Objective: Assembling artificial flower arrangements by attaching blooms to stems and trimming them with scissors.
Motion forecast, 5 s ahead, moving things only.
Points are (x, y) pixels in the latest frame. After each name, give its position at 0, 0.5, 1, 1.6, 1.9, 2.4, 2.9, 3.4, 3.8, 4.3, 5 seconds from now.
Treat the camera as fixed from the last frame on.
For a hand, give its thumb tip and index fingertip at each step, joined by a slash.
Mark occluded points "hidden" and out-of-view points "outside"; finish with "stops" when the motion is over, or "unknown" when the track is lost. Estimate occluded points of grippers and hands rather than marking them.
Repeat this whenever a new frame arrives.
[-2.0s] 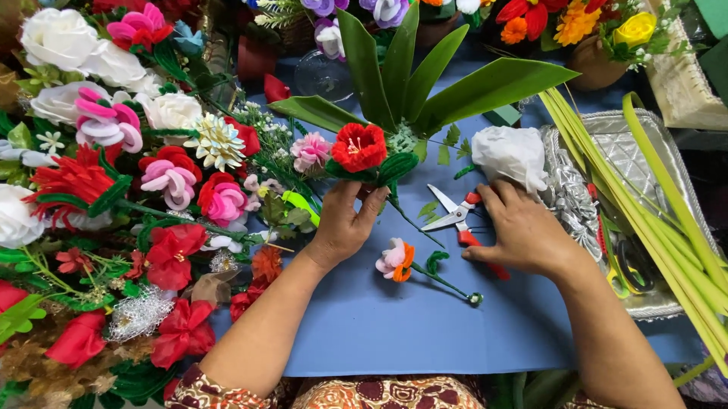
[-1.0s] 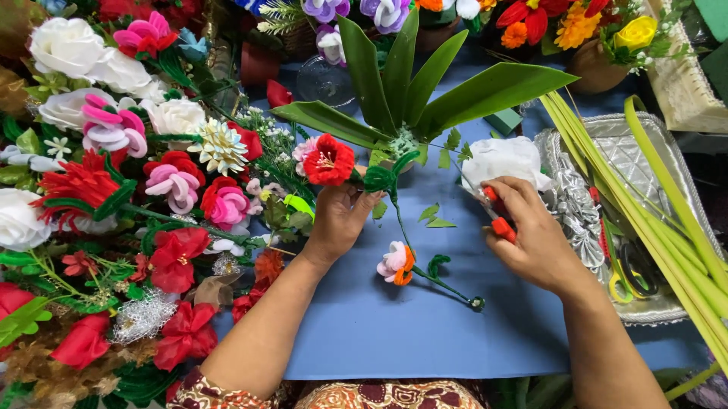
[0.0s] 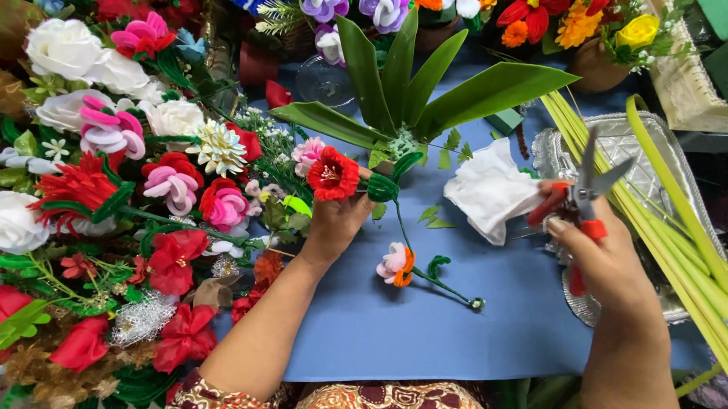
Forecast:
red pipe-cleaner flower with green leaves: (333, 174) (323, 160) (321, 165) (294, 167) (310, 187) (341, 213) (346, 220) (347, 214) (357, 222) (356, 219) (372, 235)
red-handled pruning shears: (581, 198) (535, 183) (505, 208) (413, 216) (412, 215) (415, 200) (414, 200) (417, 201) stops
white fabric flower: (491, 190) (501, 165) (509, 170) stops
left hand: (376, 194)/(377, 181) (375, 191)/(371, 173) (372, 186)/(366, 168) (350, 170)/(346, 156) (367, 177)/(359, 162) (397, 202)/(393, 187) (406, 208)/(400, 191) (402, 204)/(400, 191) (403, 209)/(405, 193) (402, 210)/(406, 194) (411, 221)/(417, 203)
right hand: (553, 222)/(544, 188) (528, 198)/(502, 186) (487, 235)/(483, 194) (414, 247)/(402, 248) (410, 240)/(405, 247) (411, 230)/(396, 223) (407, 231)/(386, 212) (408, 223)/(385, 211) (408, 219)/(382, 211) (413, 217)/(386, 215) (422, 217)/(396, 221)

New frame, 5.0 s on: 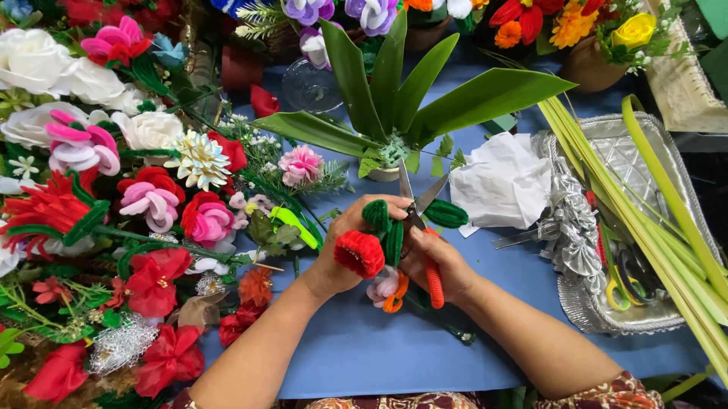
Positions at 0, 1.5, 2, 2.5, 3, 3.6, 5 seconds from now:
red pipe-cleaner flower with green leaves: (359, 252) (360, 255) (364, 263) (385, 235) (372, 231) (375, 229) (364, 249)
red-handled pruning shears: (413, 214) (411, 217) (411, 220) (443, 200) (442, 206) (444, 202) (441, 215)
left hand: (400, 237)/(406, 217) (393, 239)/(403, 221) (400, 245)/(404, 218) (408, 240)/(407, 193) (435, 297)/(399, 270) (445, 277)/(416, 261) (443, 276)/(429, 227)
right hand: (413, 229)/(386, 233) (401, 252)/(382, 258) (394, 261)/(386, 279) (407, 238)/(400, 237) (414, 216)/(406, 205) (412, 225)/(402, 211) (407, 235)/(411, 214)

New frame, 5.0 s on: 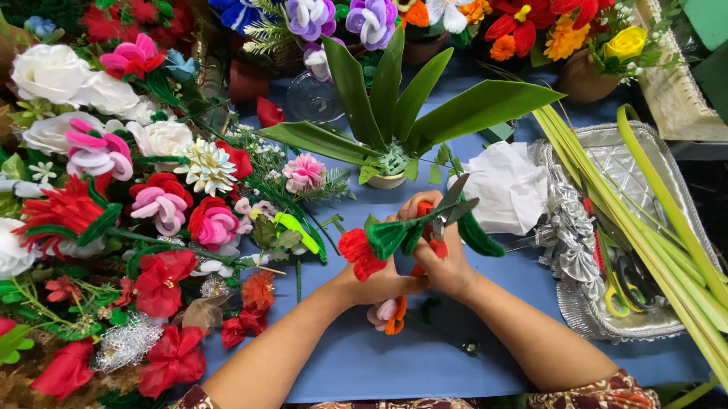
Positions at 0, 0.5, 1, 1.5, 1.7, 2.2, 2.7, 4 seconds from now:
red pipe-cleaner flower with green leaves: (363, 252) (362, 242) (369, 247) (376, 268) (391, 283) (462, 309) (444, 291) (310, 218)
red-handled pruning shears: (438, 219) (437, 214) (439, 211) (434, 215) (436, 215) (440, 212) (451, 202) (408, 221)
left hand: (440, 278)/(427, 232) (456, 256)/(438, 218) (449, 236)/(427, 215) (442, 231)/(420, 228) (437, 252)/(417, 225) (432, 257)/(422, 212) (432, 273)/(412, 198) (386, 206)/(391, 204)
right hand: (405, 238)/(409, 218) (405, 228)/(410, 211) (415, 221)/(408, 201) (410, 218)/(408, 208) (408, 217)/(406, 209) (407, 215)/(408, 216) (414, 208)/(421, 193) (397, 253)/(388, 229)

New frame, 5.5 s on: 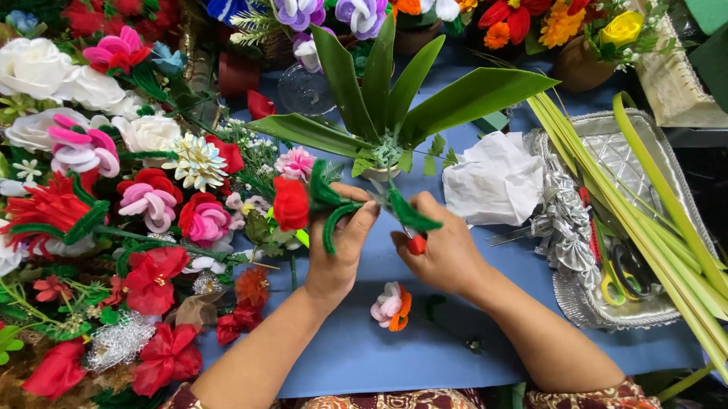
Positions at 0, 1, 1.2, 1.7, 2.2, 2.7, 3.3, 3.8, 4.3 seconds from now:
red pipe-cleaner flower with green leaves: (291, 203) (292, 214) (303, 239) (310, 194) (301, 213) (299, 224) (251, 234) (277, 191) (271, 192)
red-handled pruning shears: (400, 222) (404, 214) (421, 209) (419, 213) (408, 214) (401, 214) (424, 244) (428, 222) (397, 238)
pink and orange pipe-cleaner flower: (390, 307) (390, 307) (390, 307) (390, 307) (390, 307) (390, 307) (390, 307) (390, 307) (428, 328)
left hand: (376, 204)/(369, 203) (382, 208)/(376, 211) (380, 213)/(375, 212) (392, 203)/(394, 198) (388, 202)/(382, 199) (381, 202)/(375, 199) (349, 201)/(349, 200) (366, 199)/(369, 201) (360, 197)/(363, 196)
right hand: (395, 240)/(408, 218) (402, 239)/(410, 221) (421, 213)/(433, 208) (405, 257)/(399, 244) (392, 241)/(399, 252) (401, 245)/(395, 243) (427, 253)/(406, 226) (436, 225)/(450, 216) (430, 352)/(448, 296)

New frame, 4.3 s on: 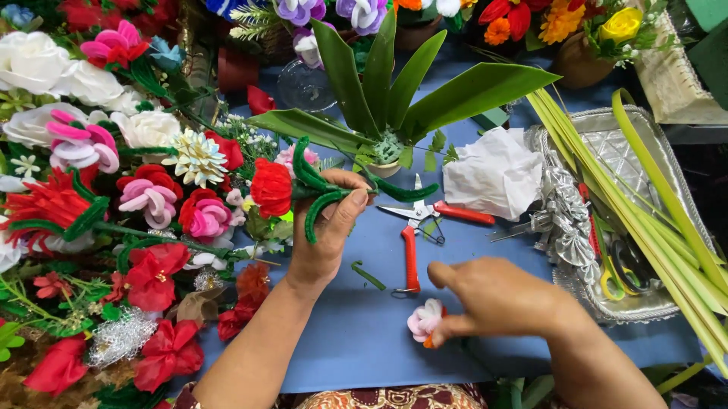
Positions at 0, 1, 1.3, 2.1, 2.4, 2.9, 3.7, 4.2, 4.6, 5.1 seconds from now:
red pipe-cleaner flower with green leaves: (272, 187) (289, 170) (293, 165) (310, 219) (363, 244) (287, 163) (325, 210) (303, 186) (368, 197) (438, 144)
pink and orange pipe-cleaner flower: (428, 324) (453, 232) stops
left hand: (360, 193)/(364, 192) (355, 196)/(365, 195) (362, 196)/(368, 192) (364, 188)/(361, 183) (374, 203)/(372, 185) (360, 189)/(360, 187) (357, 193)/(361, 182) (360, 184)/(357, 185) (392, 230)/(384, 228) (385, 199)/(379, 186)
right hand: (430, 347)/(448, 292) (436, 198)/(406, 180) (395, 210)/(370, 190) (380, 186)/(376, 186) (386, 183)/(377, 188) (385, 186)/(373, 188) (398, 205)/(390, 216) (392, 216)/(390, 216) (383, 229)/(370, 177) (411, 162)/(420, 137)

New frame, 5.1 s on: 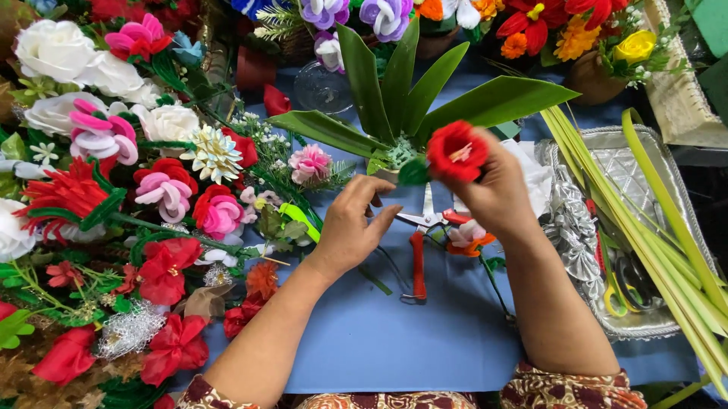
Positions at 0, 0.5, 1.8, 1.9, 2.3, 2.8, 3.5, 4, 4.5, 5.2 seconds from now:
red pipe-cleaner flower with green leaves: (457, 152) (436, 138) (427, 143) stops
right hand: (429, 169)/(440, 145) (414, 149)/(428, 124) (408, 152)/(422, 130) (412, 148)/(427, 130) (409, 148)/(423, 133) (411, 145)/(427, 129) (409, 149)/(423, 131) (406, 147)/(418, 132) (410, 145)/(423, 130) (410, 149)/(424, 132)

